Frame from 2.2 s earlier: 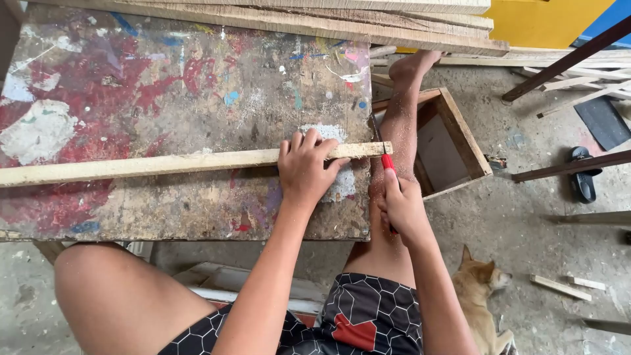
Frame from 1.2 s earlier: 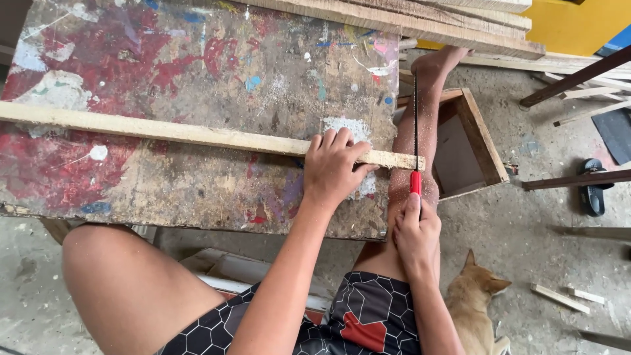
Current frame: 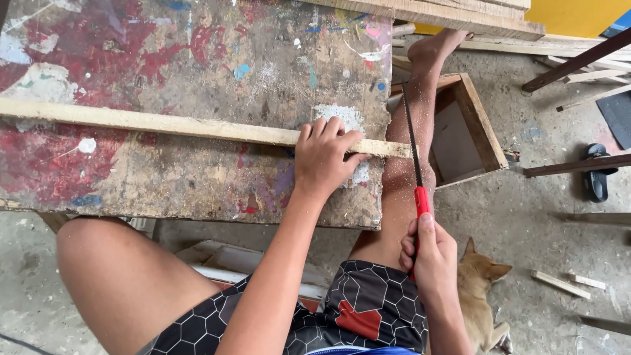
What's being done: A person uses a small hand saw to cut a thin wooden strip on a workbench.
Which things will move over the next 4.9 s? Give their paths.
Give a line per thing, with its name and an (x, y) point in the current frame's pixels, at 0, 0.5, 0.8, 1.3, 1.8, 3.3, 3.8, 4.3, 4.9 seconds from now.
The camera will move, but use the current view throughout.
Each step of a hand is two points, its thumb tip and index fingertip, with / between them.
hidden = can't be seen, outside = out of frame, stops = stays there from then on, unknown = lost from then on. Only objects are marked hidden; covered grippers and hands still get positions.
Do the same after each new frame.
small red-handled hand saw: (420, 189) (411, 191) (410, 194) (416, 195) (419, 222) (428, 250) (406, 151) (425, 257) (409, 157)
long thin pale wooden strip: (209, 129) (211, 131) (205, 126) (201, 136) (210, 138) (221, 131) (217, 131) (223, 133) (200, 134)
left hand: (369, 157)/(358, 136) (368, 157)/(359, 139) (370, 158)/(361, 138) (364, 154)/(352, 136) (367, 155)/(359, 134) (365, 141)/(353, 127) (362, 142)/(352, 127) (365, 142)/(354, 122) (363, 153)/(354, 139)
right hand: (425, 214)/(410, 235) (414, 212)/(404, 235) (410, 215)/(402, 238) (424, 216)/(413, 241) (422, 248)/(421, 277) (435, 278)/(419, 303) (409, 166)/(401, 191) (429, 286)/(427, 321) (414, 173)/(404, 199)

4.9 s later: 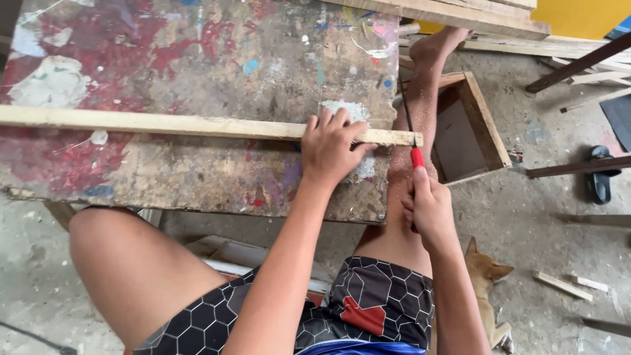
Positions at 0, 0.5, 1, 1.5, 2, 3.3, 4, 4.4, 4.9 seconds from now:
small red-handled hand saw: (416, 152) (416, 162) (417, 152) (446, 164) (428, 203) (438, 235) (438, 257) (416, 164) (435, 256)
long thin pale wooden strip: (211, 126) (211, 112) (210, 125) (212, 125) (220, 126) (228, 134) (237, 131) (233, 133) (239, 132)
right hand: (421, 167)/(410, 193) (417, 179)/(403, 201) (424, 167)/(407, 187) (437, 181)/(425, 201) (434, 227)/(421, 247) (443, 262)/(437, 295) (450, 285)/(429, 308) (423, 181)/(412, 208) (442, 283)/(433, 312)

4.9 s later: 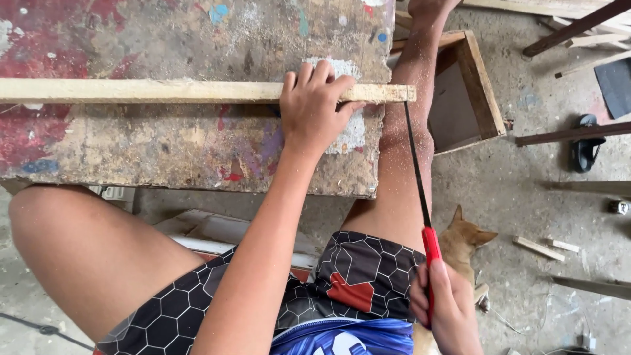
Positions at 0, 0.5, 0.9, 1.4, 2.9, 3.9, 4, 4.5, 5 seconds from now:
small red-handled hand saw: (429, 231) (411, 116) (425, 208) (410, 118) (423, 188) (414, 151) (411, 124) (428, 235) (411, 112)
long thin pale wooden strip: (208, 92) (183, 91) (171, 91) (163, 91) (182, 90) (182, 91) (178, 92) (191, 89) (182, 91)
right hand: (435, 259)/(425, 288) (414, 132)/(411, 164) (432, 232)/(423, 265) (416, 136)/(403, 163) (426, 206)/(430, 245) (420, 172)/(406, 204) (418, 143)/(405, 172) (439, 261)/(425, 292) (416, 123)/(408, 155)

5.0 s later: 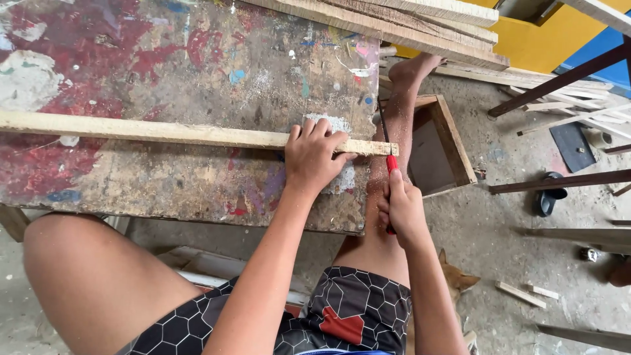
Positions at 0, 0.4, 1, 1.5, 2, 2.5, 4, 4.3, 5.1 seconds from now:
small red-handled hand saw: (391, 160) (411, 267) (391, 164) (404, 231) (403, 245) (393, 174) (415, 273) (400, 201) (410, 245)
right hand: (396, 169)/(391, 195) (419, 292)/(413, 325) (395, 176)/(386, 202) (409, 248)/(409, 285) (409, 266)/(405, 298) (397, 187)/(388, 215) (423, 298)/(421, 333) (401, 216)/(406, 251) (417, 287)/(408, 275)

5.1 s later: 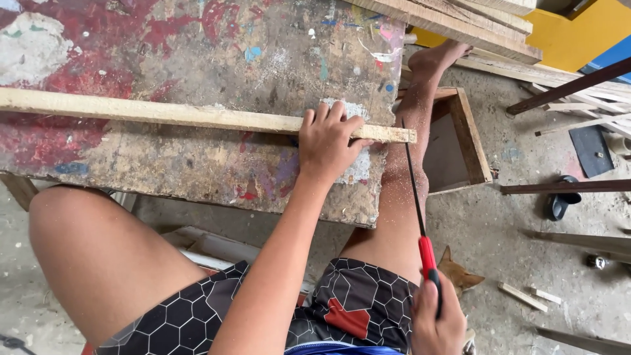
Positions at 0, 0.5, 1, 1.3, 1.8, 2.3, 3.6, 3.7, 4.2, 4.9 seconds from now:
small red-handled hand saw: (424, 240) (410, 149) (411, 167) (411, 165) (413, 163) (411, 170) (415, 175) (412, 193) (421, 170) (412, 176)
long thin pale wooden strip: (208, 117) (204, 117) (202, 101) (224, 104) (245, 106) (258, 111) (302, 118) (303, 117) (316, 120) (311, 119)
left hand: (370, 140)/(357, 129) (369, 140)/(360, 128) (369, 149)/(364, 138) (377, 152)/(370, 129) (406, 154)/(386, 130) (377, 147)/(373, 124) (376, 146)/(368, 127) (374, 142)/(367, 119) stops
right hand: (429, 283)/(419, 270) (417, 177)/(406, 180) (414, 197)/(401, 197) (409, 193)/(403, 188) (412, 193)/(405, 196) (410, 198)/(406, 197) (413, 209)/(403, 211) (407, 226)/(403, 242) (417, 198)/(410, 215) (407, 209)/(399, 211)

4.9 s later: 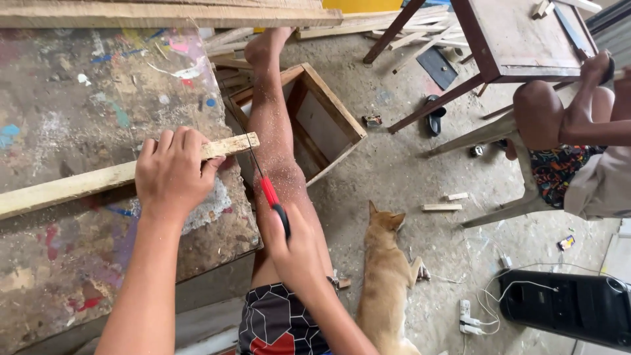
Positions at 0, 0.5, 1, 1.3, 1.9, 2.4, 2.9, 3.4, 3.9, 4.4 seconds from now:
small red-handled hand saw: (265, 181) (266, 184) (289, 244) (289, 236) (259, 171) (269, 199) (284, 234) (263, 201) (250, 161) (274, 218)
long thin pale wooden strip: (129, 173) (51, 194) (45, 190) (88, 179) (95, 181) (128, 172) (122, 169) (16, 199) stops
left hand: (221, 163)/(197, 146) (228, 162)/(204, 149) (225, 160)/(200, 143) (224, 160)/(200, 145) (217, 164)/(201, 147) (218, 161)/(197, 145) (209, 157)/(193, 140) (213, 155)/(189, 143) stops
right hand: (273, 217)/(272, 220) (275, 214)/(275, 223) (303, 288)/(298, 295) (302, 277)/(303, 291) (263, 204)/(265, 215) (274, 233)/(282, 252) (293, 271)/(292, 280) (272, 234)/(271, 254) (258, 186)/(267, 207) (287, 254)/(288, 273)

